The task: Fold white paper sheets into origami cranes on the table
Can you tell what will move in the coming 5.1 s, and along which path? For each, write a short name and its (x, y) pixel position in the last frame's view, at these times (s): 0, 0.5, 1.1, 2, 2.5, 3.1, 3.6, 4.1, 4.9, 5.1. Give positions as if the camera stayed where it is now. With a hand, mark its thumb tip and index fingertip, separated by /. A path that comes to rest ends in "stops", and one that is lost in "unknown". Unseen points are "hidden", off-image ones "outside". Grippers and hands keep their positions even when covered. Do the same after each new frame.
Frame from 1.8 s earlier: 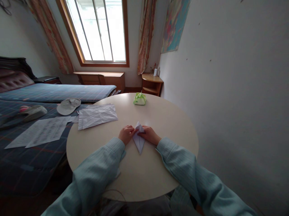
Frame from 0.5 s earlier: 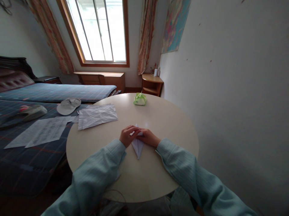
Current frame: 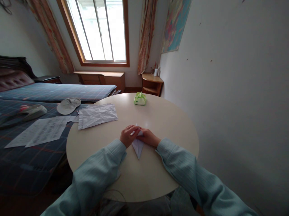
partly folded white paper crane: (138, 142) (138, 142) (138, 142) (140, 135) (140, 131) (140, 133) (138, 133) (140, 131) stops
left hand: (140, 130)/(141, 129) (139, 130)/(142, 127) (139, 130)/(141, 129) (134, 131)/(137, 127) (133, 131)/(136, 126) (139, 135)/(140, 130) (132, 133)/(139, 131) (140, 139)/(141, 133) (138, 133)/(141, 133) (138, 132)/(140, 132)
right hand: (136, 138)/(134, 137) (136, 138)/(135, 136) (136, 138)/(135, 136) (141, 132)/(140, 130) (145, 128)/(143, 123) (144, 130)/(142, 128) (143, 132)/(139, 131) (142, 131)/(143, 130) stops

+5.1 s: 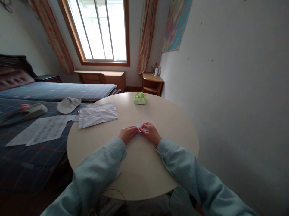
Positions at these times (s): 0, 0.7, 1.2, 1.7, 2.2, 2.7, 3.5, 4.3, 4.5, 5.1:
partly folded white paper crane: (139, 129) (139, 130) (137, 130) (138, 132) (139, 131) (136, 131) (139, 132) stops
left hand: (138, 131)/(140, 132) (135, 131)/(138, 131) (132, 130)/(136, 130) (135, 131)/(138, 131) (137, 133)/(139, 131) (134, 131)/(138, 131) (138, 133)/(140, 132) (139, 136)/(142, 134) (139, 136)/(142, 135) (139, 133)/(141, 134)
right hand: (140, 129)/(141, 129) (141, 131)/(140, 130) (140, 131)/(141, 131) (142, 128)/(141, 129) (142, 131)/(139, 131) (140, 135)/(137, 133) (139, 131)/(138, 132) (142, 129)/(142, 129) stops

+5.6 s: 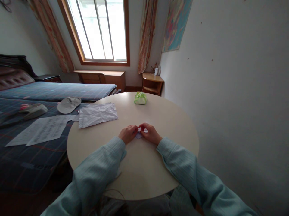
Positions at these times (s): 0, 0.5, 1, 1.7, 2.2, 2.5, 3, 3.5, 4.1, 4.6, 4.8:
partly folded white paper crane: (140, 132) (134, 123) (137, 129) (137, 130) (136, 130) (137, 131) stops
left hand: (136, 132)/(138, 131) (132, 123)/(132, 123) (138, 127)/(136, 126) (138, 128)/(136, 127) (137, 127)/(136, 126) (138, 129)/(137, 128) (138, 129)/(137, 128) (139, 130)/(137, 128) (138, 129)/(139, 128) (139, 130)/(139, 128) (140, 130)/(139, 129)
right hand: (142, 131)/(139, 128) (150, 121)/(150, 117) (141, 127)/(144, 126) (140, 128)/(141, 129) (141, 128)/(139, 128) (139, 129)/(141, 129) (139, 129)/(140, 129) (140, 127)/(141, 132) (139, 128)/(141, 131) stops

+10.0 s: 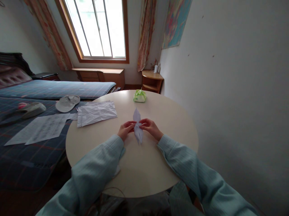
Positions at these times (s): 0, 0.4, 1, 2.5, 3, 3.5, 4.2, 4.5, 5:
partly folded white paper crane: (138, 126) (139, 127) (142, 128) (151, 120) (151, 121) (152, 119) (150, 121) stops
left hand: (136, 124)/(136, 123) (138, 126)/(136, 122) (141, 131)/(141, 129) (138, 126)/(137, 127) (139, 126)/(135, 128) (137, 125)/(136, 127) (138, 125)/(139, 130) (139, 126)/(139, 131) (140, 127)/(139, 131)

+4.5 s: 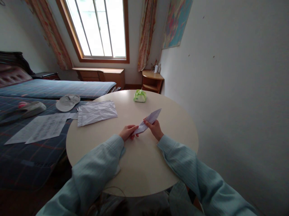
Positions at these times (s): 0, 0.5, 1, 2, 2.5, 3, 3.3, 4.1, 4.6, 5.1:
partly folded white paper crane: (147, 122) (148, 122) (153, 120) (153, 119) stops
right hand: (145, 121)/(144, 120) (145, 121)/(144, 120) (149, 117)/(148, 117) (150, 117)/(149, 117) (151, 117)/(150, 116) (150, 117)/(149, 117) (151, 117)/(150, 116) stops

